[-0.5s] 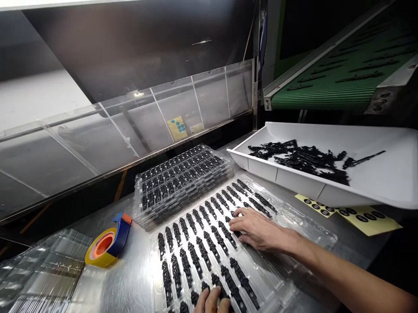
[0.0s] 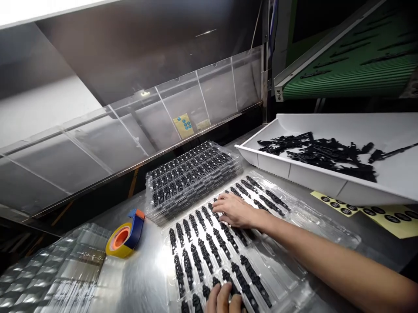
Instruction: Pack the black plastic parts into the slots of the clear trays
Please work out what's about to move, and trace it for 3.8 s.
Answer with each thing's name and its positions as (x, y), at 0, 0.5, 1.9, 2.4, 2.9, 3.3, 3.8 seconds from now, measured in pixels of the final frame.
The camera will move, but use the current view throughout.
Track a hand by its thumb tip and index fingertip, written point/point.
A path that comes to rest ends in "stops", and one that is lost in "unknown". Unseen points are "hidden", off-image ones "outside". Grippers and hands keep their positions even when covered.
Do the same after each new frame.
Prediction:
handful of black plastic parts: hidden hidden hidden hidden hidden (267, 223) (235, 274)

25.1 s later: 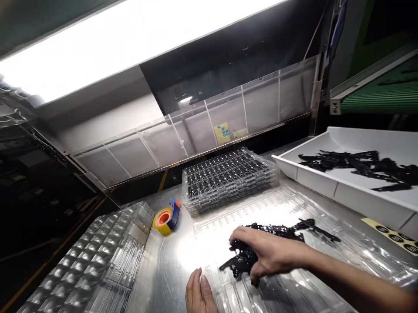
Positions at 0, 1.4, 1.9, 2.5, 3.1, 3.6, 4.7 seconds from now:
bunch of black plastic parts: (251, 250) (262, 264) stops
slim black plastic part: hidden (202, 246) (203, 226) (206, 218) stops
slim black plastic part: hidden (215, 232) (236, 240) (228, 230) (215, 231) (212, 228) (213, 225)
slim black plastic part: hidden hidden hidden (234, 218) (227, 222) (220, 229) (223, 230)
left hand: (202, 279)/(200, 270) (197, 248)/(198, 256) (205, 224)/(208, 223) (219, 236)/(222, 239) (214, 233)/(218, 244) (208, 232)/(212, 236) (212, 232)/(213, 228)
right hand: (257, 276)/(235, 248) (222, 221)/(222, 223) (241, 233)/(244, 237) (237, 217)/(241, 221) (229, 224)/(227, 227) (228, 237)/(225, 237) (232, 238)/(228, 238)

